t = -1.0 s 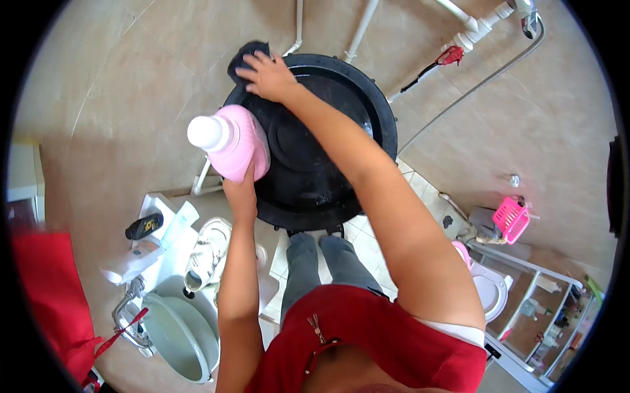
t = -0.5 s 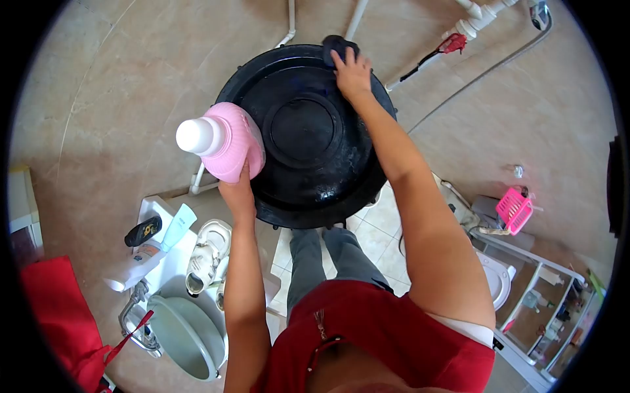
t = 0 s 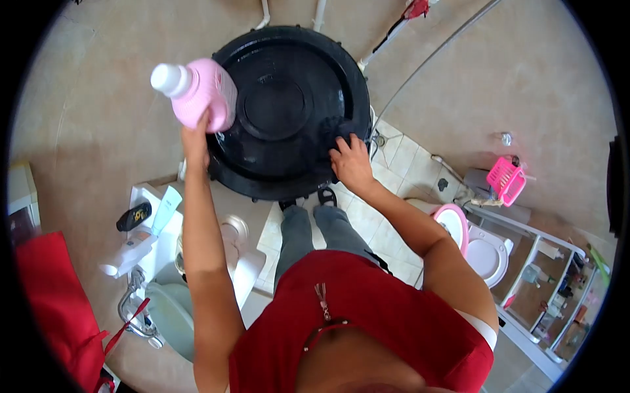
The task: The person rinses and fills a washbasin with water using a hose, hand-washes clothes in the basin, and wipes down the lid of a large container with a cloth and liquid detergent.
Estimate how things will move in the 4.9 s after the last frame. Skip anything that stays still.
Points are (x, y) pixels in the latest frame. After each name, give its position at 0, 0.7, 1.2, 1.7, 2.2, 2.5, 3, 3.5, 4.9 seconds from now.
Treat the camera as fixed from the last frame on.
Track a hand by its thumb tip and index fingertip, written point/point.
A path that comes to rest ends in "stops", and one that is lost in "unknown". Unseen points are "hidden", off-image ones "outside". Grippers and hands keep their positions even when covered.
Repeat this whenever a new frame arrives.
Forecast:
dark navy cloth: (340, 138) (278, 173) (325, 149) (311, 160) (362, 145) (361, 100) (263, 158) (295, 171) (363, 99)
left hand: (206, 111)/(201, 105) (215, 162)/(206, 160) (263, 169)/(240, 162) (257, 169)/(235, 163) (261, 169)/(238, 163) (260, 169)/(238, 163) (252, 173)/(231, 167) (249, 175)/(229, 167) (308, 164)/(301, 148)
right hand: (334, 159)/(334, 151) (269, 190)/(274, 177) (319, 171)/(315, 165) (295, 185)/(299, 173) (359, 164)/(353, 158) (360, 109)/(361, 101) (256, 177)/(249, 168) (295, 180)/(288, 177) (373, 100)/(373, 95)

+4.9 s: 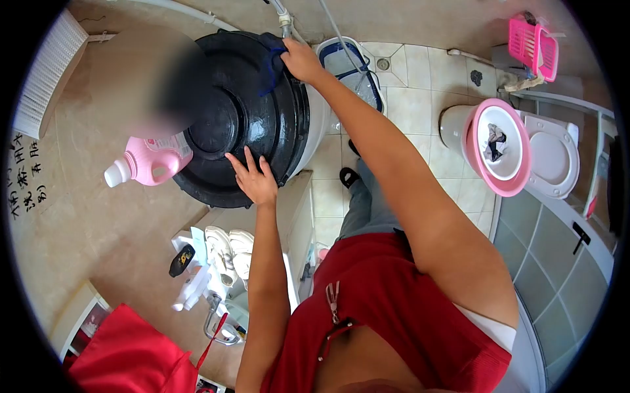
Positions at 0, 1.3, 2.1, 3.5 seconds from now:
dark navy cloth: (275, 59) (300, 191) (380, 210) (323, 282)
white basin with clothes: (497, 143) (497, 143) (499, 144) (266, 105)
left hand: (260, 158)/(246, 147) (281, 183)/(273, 168) (365, 217)/(359, 210) (315, 287)/(298, 278)
right hand: (283, 53)/(284, 46) (312, 196)/(294, 174) (500, 170)/(496, 170) (339, 121)/(336, 117)

